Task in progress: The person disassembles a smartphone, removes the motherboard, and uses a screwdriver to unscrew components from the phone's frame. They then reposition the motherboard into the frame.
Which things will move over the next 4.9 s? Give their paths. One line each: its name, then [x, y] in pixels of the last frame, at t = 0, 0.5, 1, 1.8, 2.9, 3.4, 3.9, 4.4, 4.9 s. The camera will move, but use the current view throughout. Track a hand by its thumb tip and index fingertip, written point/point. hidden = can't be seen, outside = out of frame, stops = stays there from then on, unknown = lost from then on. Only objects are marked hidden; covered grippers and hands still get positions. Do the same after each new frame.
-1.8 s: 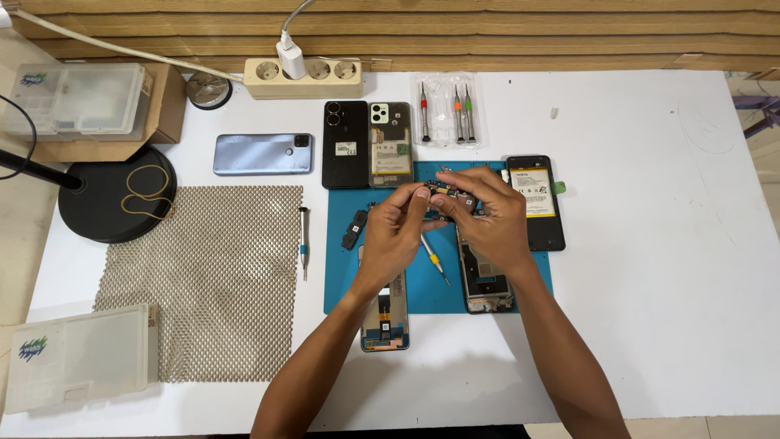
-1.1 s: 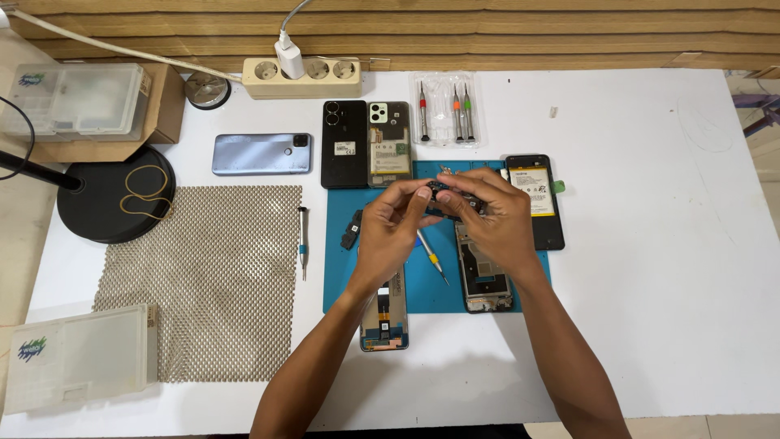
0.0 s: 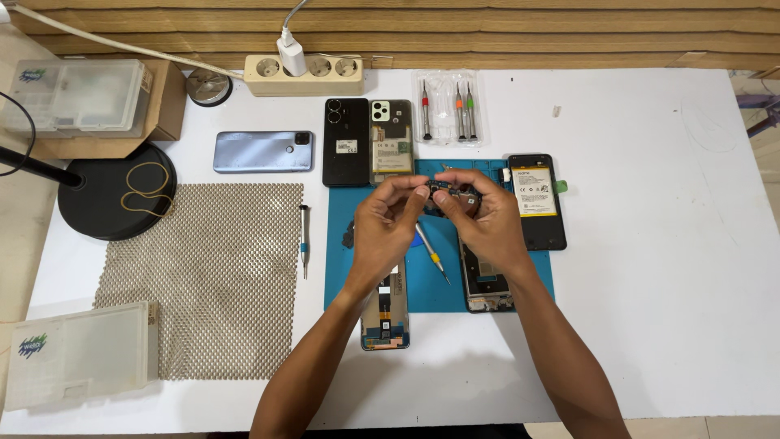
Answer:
phone motherboard with copper shield: [450, 196] [449, 201] [449, 195] [404, 170] [417, 179] [434, 185] [444, 190] stops
left hand: [425, 192]/[427, 180] [423, 193]/[425, 187] [420, 189]/[424, 180] [387, 184]/[390, 164] [393, 190]/[400, 173] [404, 198]/[410, 173] [427, 212]/[422, 170] [410, 189]/[420, 170] [411, 190]/[422, 190]
right hand: [439, 197]/[438, 179] [434, 203]/[432, 186] [446, 196]/[450, 170] [461, 177]/[453, 164] [504, 165]/[493, 177] [444, 208]/[451, 156] [460, 189]/[454, 164] [463, 190]/[459, 166] [463, 190]/[455, 177]

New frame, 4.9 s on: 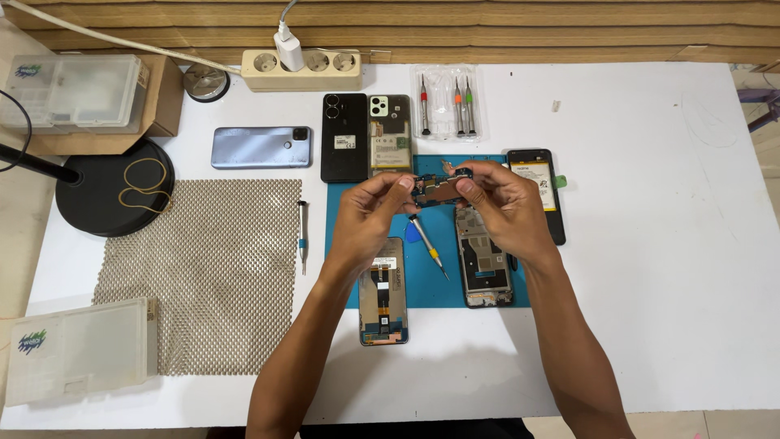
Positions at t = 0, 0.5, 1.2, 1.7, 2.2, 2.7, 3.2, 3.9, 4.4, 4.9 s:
phone motherboard with copper shield: [441, 189] [442, 192] [493, 202] [505, 205] [503, 196] [475, 250] [472, 251] stops
silver and black phone frame: [484, 254] [484, 254] [484, 254] [483, 255] [456, 240] [408, 198] [400, 199] [425, 225] [416, 228] [413, 228]
silver screwdriver with yellow band: [430, 246] [430, 246] [430, 246] [430, 246] [430, 246] [430, 246] [441, 268] [503, 166] [480, 169] [459, 175]
left hand: [409, 185]/[421, 185] [411, 183]/[424, 185] [465, 241]/[449, 222] [457, 249]/[448, 226] [438, 235]/[436, 200] [388, 189]/[387, 158] [384, 174]/[389, 149] [428, 200]/[427, 178] [423, 202]/[421, 183] [422, 200]/[420, 179]
right hand: [462, 184]/[453, 171] [462, 185]/[455, 172] [499, 194]/[503, 185] [512, 200]/[515, 190] [515, 184]/[515, 173] [480, 243]/[481, 233] [424, 260]/[440, 250] [489, 163]/[492, 154] [477, 168]/[481, 160] [465, 174]/[470, 166]

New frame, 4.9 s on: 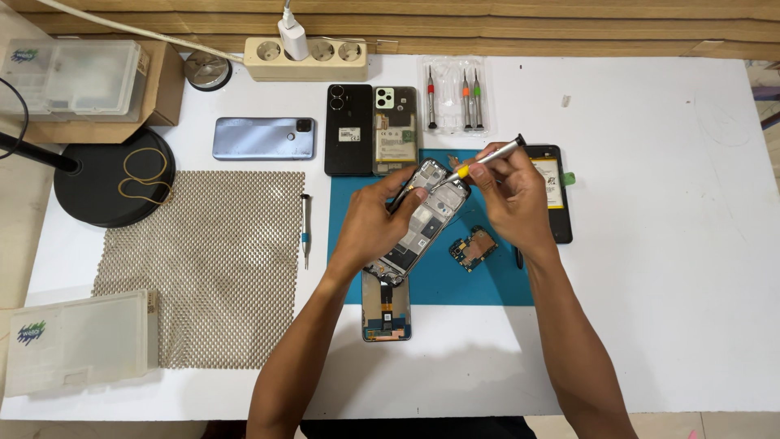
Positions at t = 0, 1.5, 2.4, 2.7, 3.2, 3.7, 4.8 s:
silver screwdriver with yellow band: [480, 162] [482, 160] [489, 159] [498, 154] stops
right hand: [472, 167]/[476, 159] [473, 166]/[477, 157] [480, 162]/[485, 153] [493, 156]/[497, 150] stops

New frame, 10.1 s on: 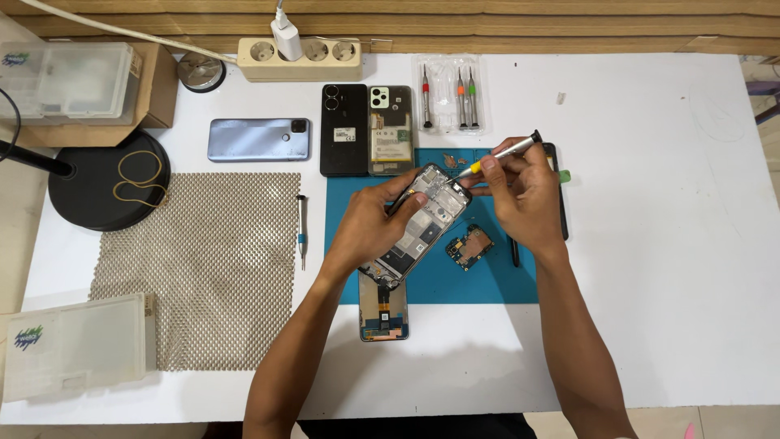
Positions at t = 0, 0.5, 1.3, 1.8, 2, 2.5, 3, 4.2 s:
right hand: [485, 160]/[493, 155] [489, 158]/[496, 151] [479, 165]/[487, 157] [476, 165]/[488, 157] [477, 166]/[493, 159] [473, 168]/[488, 161] [474, 165]/[476, 161] [475, 168]/[481, 163]

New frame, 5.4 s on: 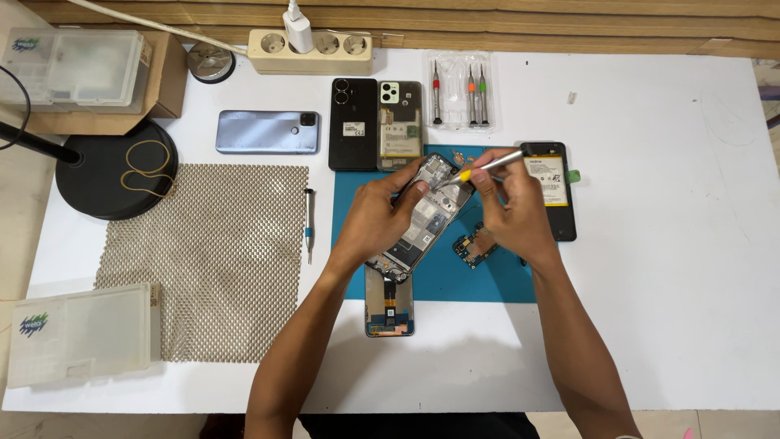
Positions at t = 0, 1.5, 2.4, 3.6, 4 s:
right hand: [472, 175]/[474, 170] [479, 163]/[496, 152] stops

